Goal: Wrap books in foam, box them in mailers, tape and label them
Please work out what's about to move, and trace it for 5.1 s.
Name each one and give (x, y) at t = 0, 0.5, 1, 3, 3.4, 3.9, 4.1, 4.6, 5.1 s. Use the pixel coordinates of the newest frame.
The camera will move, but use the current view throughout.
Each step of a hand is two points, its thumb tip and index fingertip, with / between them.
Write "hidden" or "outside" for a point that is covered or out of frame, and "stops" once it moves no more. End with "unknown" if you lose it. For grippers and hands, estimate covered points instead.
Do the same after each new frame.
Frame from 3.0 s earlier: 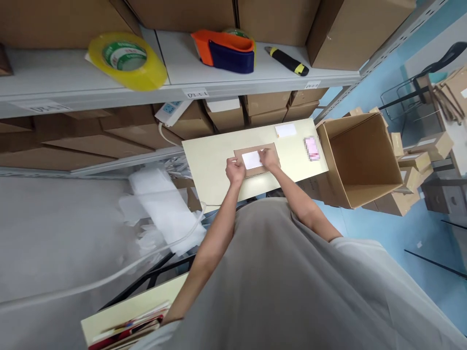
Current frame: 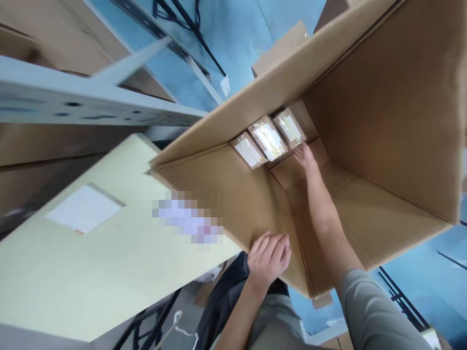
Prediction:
left hand: (282, 241)/(291, 238) outside outside outside outside outside outside outside outside

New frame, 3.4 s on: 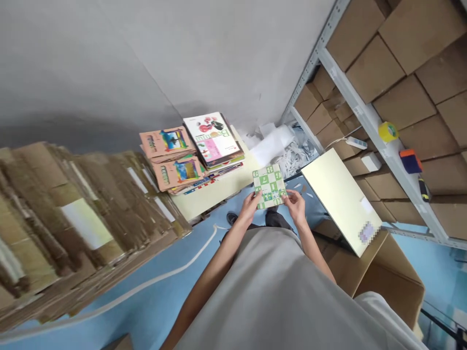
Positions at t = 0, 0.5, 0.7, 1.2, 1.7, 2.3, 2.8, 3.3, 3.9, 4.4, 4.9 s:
green and white checkered book: (269, 187) (339, 180) (358, 184) (377, 174) (387, 180) (382, 183) (382, 189) (383, 188) (393, 187) (388, 191) (390, 187)
left hand: (263, 189)/(263, 191) (323, 182)/(314, 181) (335, 186)/(335, 184) (353, 174)/(344, 165) (367, 180)/(355, 180) (359, 186)/(352, 183) (358, 194)/(357, 187) (366, 185)/(355, 185) (369, 189)/(363, 184) (370, 191)/(357, 188) (368, 189)/(361, 187)
right hand: (282, 194)/(285, 192) (332, 193)/(330, 189) (343, 191)/(346, 180) (365, 184)/(357, 184) (373, 190)/(361, 191) (366, 189)/(361, 187) (368, 191)/(361, 194) (369, 192)/(363, 192) (381, 190)/(368, 189) (377, 192)/(364, 190) (374, 189)/(367, 187)

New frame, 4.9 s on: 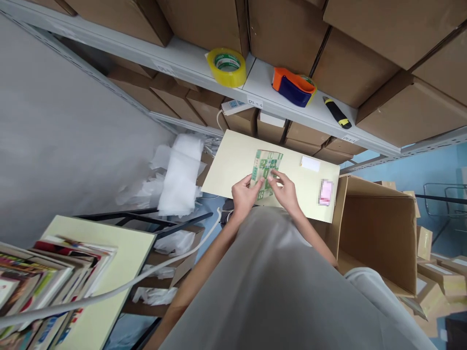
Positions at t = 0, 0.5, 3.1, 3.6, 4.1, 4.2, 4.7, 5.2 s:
green and white checkered book: (266, 175) (279, 175) (250, 176) (264, 179) (258, 201) (253, 200) (257, 182) (267, 184)
left hand: (265, 179)/(262, 177) (265, 174)/(259, 164) unknown
right hand: (268, 177)/(270, 170) (283, 171)/(282, 173) (266, 190)/(263, 184) (275, 182)/(275, 177) (264, 199)/(261, 200) (263, 197)/(258, 197) (264, 183)/(266, 182) (273, 180)/(274, 180)

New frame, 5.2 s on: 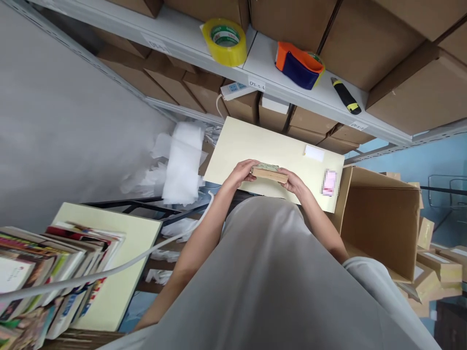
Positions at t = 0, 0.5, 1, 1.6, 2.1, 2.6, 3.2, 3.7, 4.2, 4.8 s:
green and white checkered book: (269, 173) (272, 168) (243, 160) (239, 142) stops
long white foam sheet: (184, 163) (184, 163) (184, 163) (184, 163) (184, 163) (184, 163) (184, 163) (184, 163) (187, 155) (173, 153)
thin translucent foam piece: hidden hidden hidden (166, 147) (166, 147) (166, 147) (156, 146) (154, 158) stops
left hand: (258, 163)/(257, 161) (259, 175)/(268, 172) (235, 161)/(234, 157) (212, 149)/(213, 143) (181, 181)/(180, 180) (188, 191)/(188, 191) (192, 190)/(185, 195) (193, 189)/(188, 185) (188, 186)/(188, 184) (177, 175)/(176, 176)
right hand: (275, 168)/(277, 169) (278, 164)/(278, 159) (247, 160)/(256, 167) (240, 138)/(250, 142) (179, 160)/(188, 156) unknown

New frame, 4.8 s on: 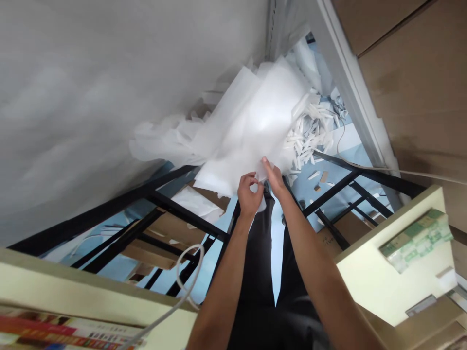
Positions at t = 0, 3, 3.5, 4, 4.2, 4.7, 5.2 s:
long white foam sheet: (259, 126) (388, 273) (416, 301) (377, 263) (393, 281) (386, 273) (386, 274)
left hand: (259, 183)/(258, 185) (394, 288)/(383, 259) unknown
right hand: (261, 158)/(258, 166) (442, 321)/(412, 272) (433, 310)/(429, 305) unknown

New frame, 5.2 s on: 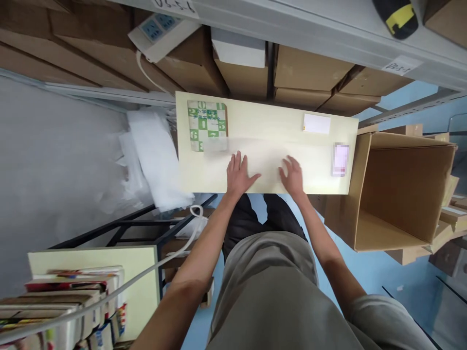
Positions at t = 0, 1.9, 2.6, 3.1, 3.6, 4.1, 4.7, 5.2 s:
green and white checkered book: (208, 125) (245, 160) (243, 161) (247, 161) (244, 161) (244, 162) (260, 157) (280, 156)
long white foam sheet: (274, 164) (275, 165) (273, 165) (283, 165) (285, 166) (285, 164) (297, 162) (308, 160)
left hand: (259, 173)/(246, 155) (234, 172)/(232, 173) (211, 169)/(208, 171) (236, 171)/(237, 166) (239, 174)/(244, 168) (236, 167)/(232, 163) (262, 176)/(259, 159) (282, 174)/(282, 160)

